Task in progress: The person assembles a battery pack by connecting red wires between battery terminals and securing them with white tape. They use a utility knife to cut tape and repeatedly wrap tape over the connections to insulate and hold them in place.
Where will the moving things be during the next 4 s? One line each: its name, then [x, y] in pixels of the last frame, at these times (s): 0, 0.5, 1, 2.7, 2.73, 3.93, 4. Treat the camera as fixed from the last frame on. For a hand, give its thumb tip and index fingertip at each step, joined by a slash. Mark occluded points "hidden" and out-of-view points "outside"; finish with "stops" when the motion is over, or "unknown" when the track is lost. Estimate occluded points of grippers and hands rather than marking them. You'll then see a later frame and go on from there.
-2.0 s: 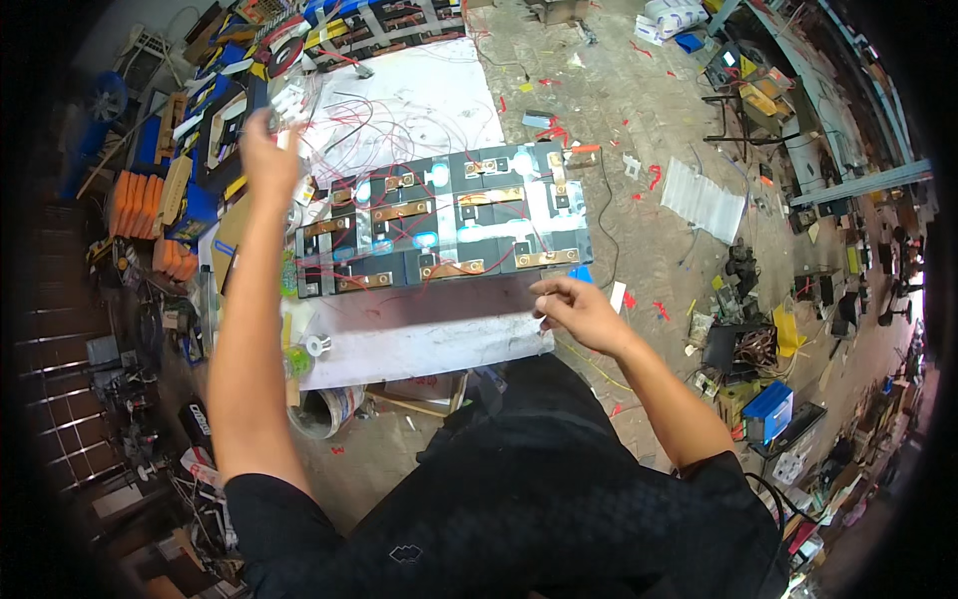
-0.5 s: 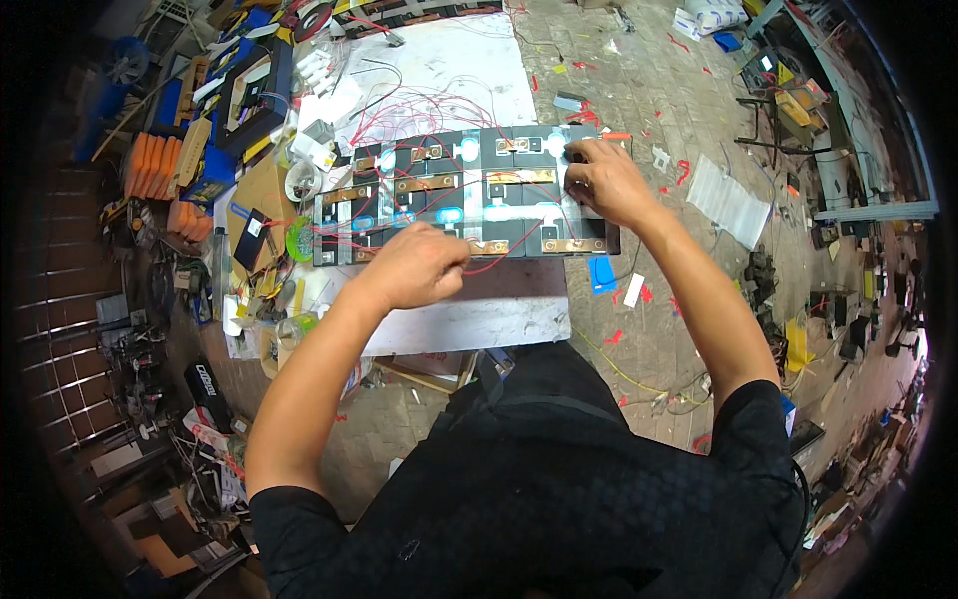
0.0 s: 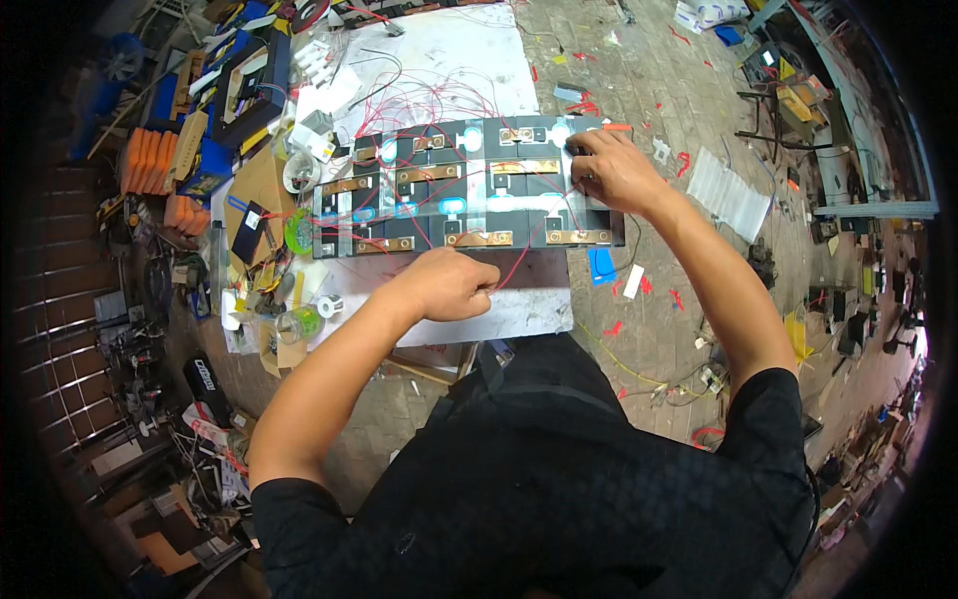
long red wire: [515, 268] [402, 149] [414, 147] [467, 181] [461, 181] [391, 204] [393, 206]
left hand: [479, 295]/[474, 292] [375, 140]/[369, 139] [369, 163]/[366, 156] [464, 201]/[460, 193] [458, 200]/[455, 191] [405, 245]/[397, 236] [416, 266]/[409, 260]
right hand: [585, 182]/[583, 175] [584, 168]/[581, 153] [565, 199]/[569, 188] [580, 213]/[578, 209] [579, 214]/[576, 210] [567, 221]/[559, 206] [553, 225]/[544, 210]

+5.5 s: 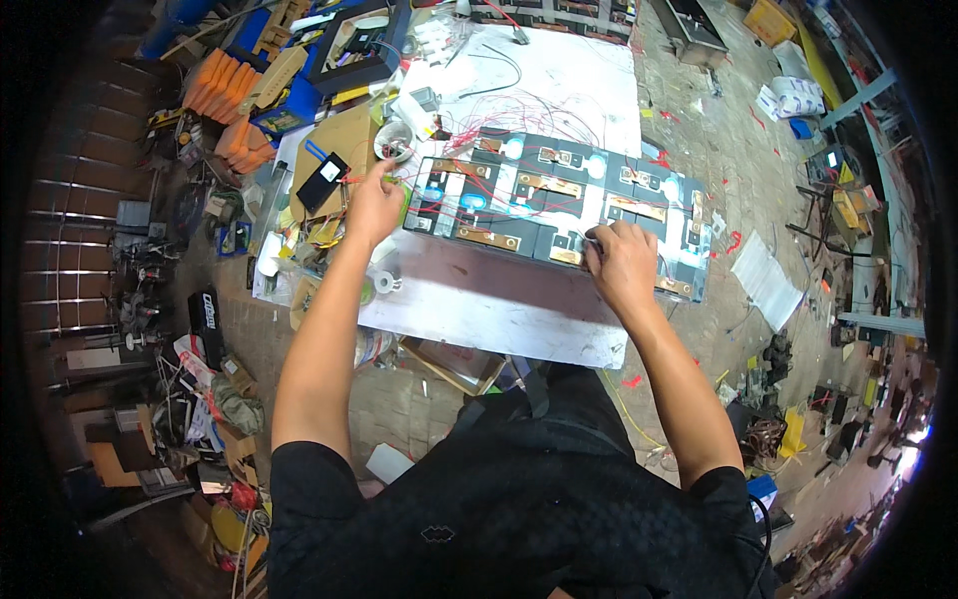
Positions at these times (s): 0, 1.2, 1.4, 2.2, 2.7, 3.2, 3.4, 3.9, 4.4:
long red wire: [464, 178] hidden hidden hidden [603, 225] [603, 225] hidden hidden hidden
left hand: [397, 187]/[392, 162] [348, 419]/[358, 403] [240, 572]/[298, 584] [560, 356]/[542, 313] [562, 356]/[533, 316] [576, 422]/[573, 424] [618, 400]/[614, 404] [724, 229]/[723, 236] [732, 227]/[732, 233]
right hand: [591, 246]/[593, 240] [589, 479]/[589, 476] [598, 495]/[600, 492] [670, 483]/[668, 479] [712, 479]/[707, 478] [784, 392]/[780, 387] [817, 301]/[813, 295] [839, 289]/[839, 295] [818, 214]/[818, 218]

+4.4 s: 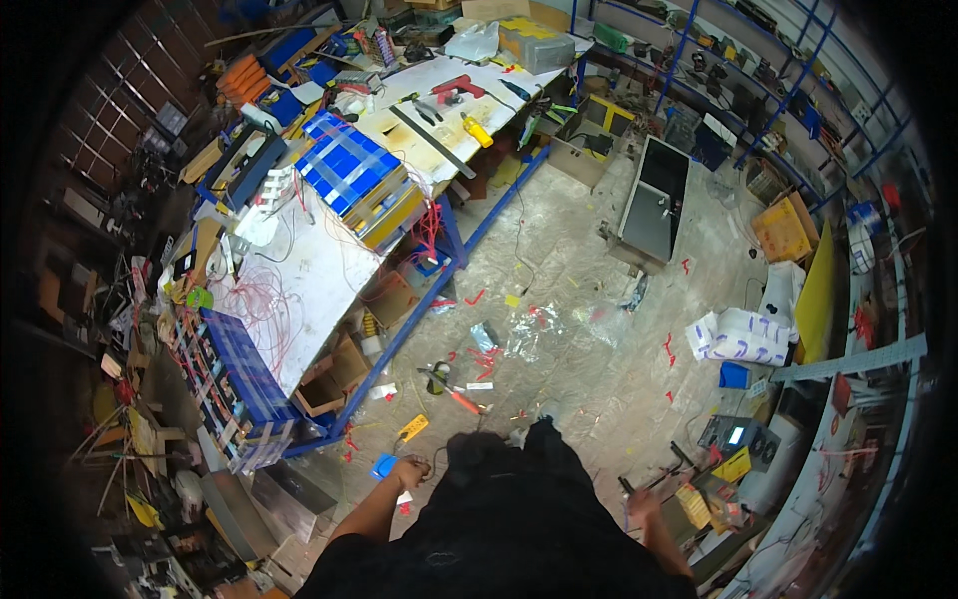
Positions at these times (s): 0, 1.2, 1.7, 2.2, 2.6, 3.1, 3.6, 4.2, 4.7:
blue and black utility knife: [516, 90] [516, 90] [515, 87] [489, 106] [510, 261] [515, 345] [516, 441] [410, 588] outside
left hand: [425, 459]/[423, 463] [480, 372]/[481, 373] [635, 382]/[636, 387] [570, 305]/[563, 314] [514, 272]/[501, 264] [534, 347]/[508, 333] [534, 430]/[513, 426] [501, 595]/[493, 592] [492, 594]/[496, 589]
right hand: [621, 492]/[623, 494] [545, 106]/[546, 93] [519, 100]/[522, 92] [501, 122]/[499, 120] [521, 251]/[524, 268] [531, 331]/[544, 346] [522, 424]/[538, 426] [411, 578]/[432, 571] outside

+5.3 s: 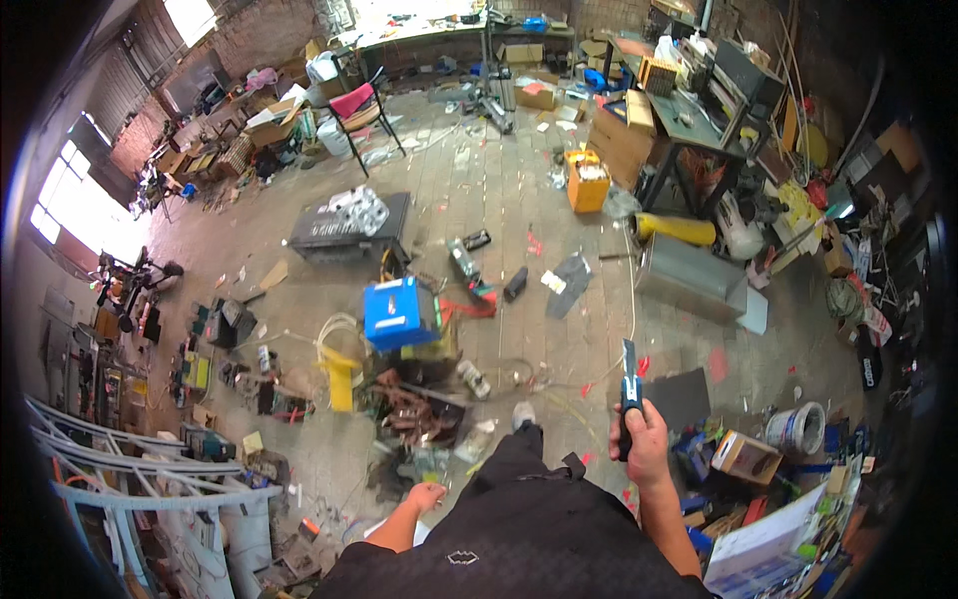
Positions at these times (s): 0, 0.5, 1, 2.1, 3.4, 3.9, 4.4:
blue and black utility knife: [629, 395] [660, 226] [614, 86] [486, 30] [463, 16] [473, 24] [455, 28]
left hand: [443, 488]/[443, 493] [464, 323]/[463, 327] [504, 285]/[505, 294] unknown
right hand: [633, 412]/[621, 414] [665, 226]/[656, 239] [615, 86]/[611, 94] [491, 28]/[491, 34] [462, 16]/[460, 19] [472, 22]/[470, 26] [453, 26]/[450, 29]

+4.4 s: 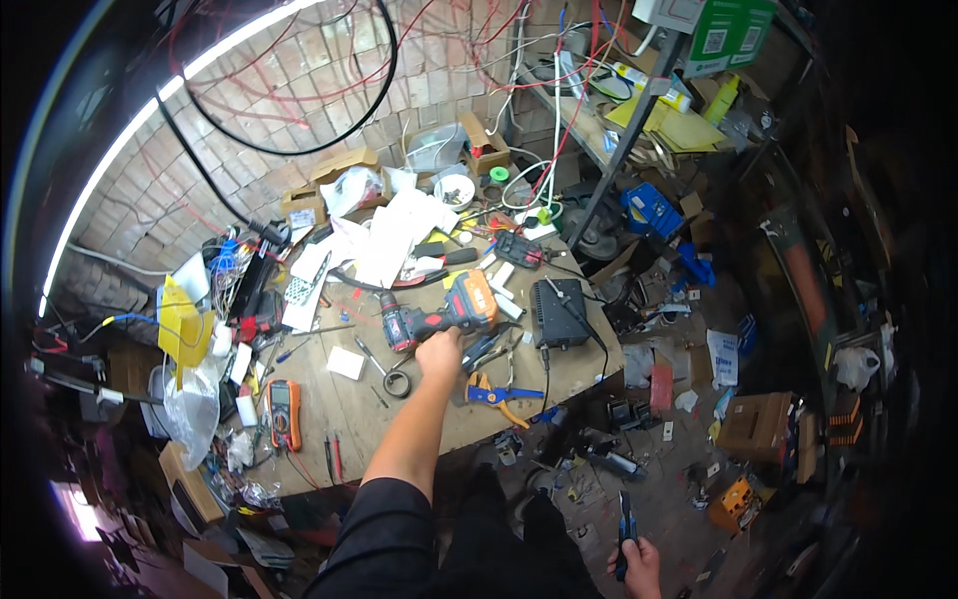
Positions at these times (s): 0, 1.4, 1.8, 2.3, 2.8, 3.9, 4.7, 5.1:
blue and black utility knife: [626, 532] outside outside outside outside hidden hidden hidden
roll of white tape: [397, 385] [725, 589] outside outside outside outside hidden hidden
left hand: [461, 339]/[457, 339] outside/[745, 579] outside outside outside unknown
right hand: [627, 539]/[618, 549] outside outside outside outside unknown

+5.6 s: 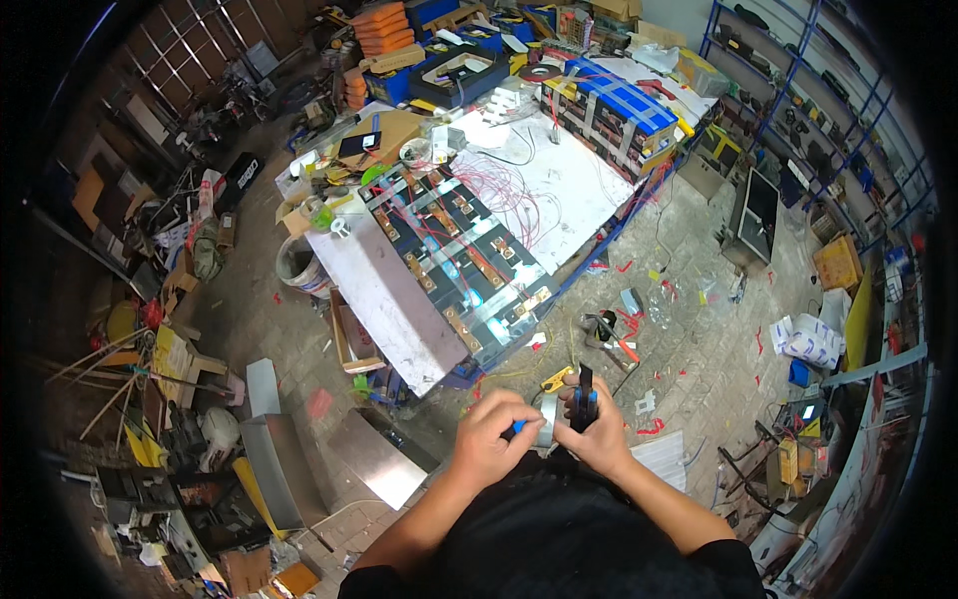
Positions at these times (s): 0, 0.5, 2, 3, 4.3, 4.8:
blue and black utility knife: [582, 401] [550, 341] [532, 327] [540, 327] [532, 337] [532, 340]
roll of white tape: [546, 419] [515, 356] [515, 359] [521, 359] [517, 370] [516, 372]
left hand: [535, 422]/[534, 415] [508, 349]/[500, 341] [464, 303]/[459, 304] [470, 307]/[467, 303] [478, 329]/[471, 316] [480, 330]/[468, 313]
right hand: [554, 423]/[567, 389] [510, 379]/[527, 351] [509, 358]/[523, 354] [519, 359]/[528, 354] [513, 368]/[526, 365] [514, 372]/[525, 367]

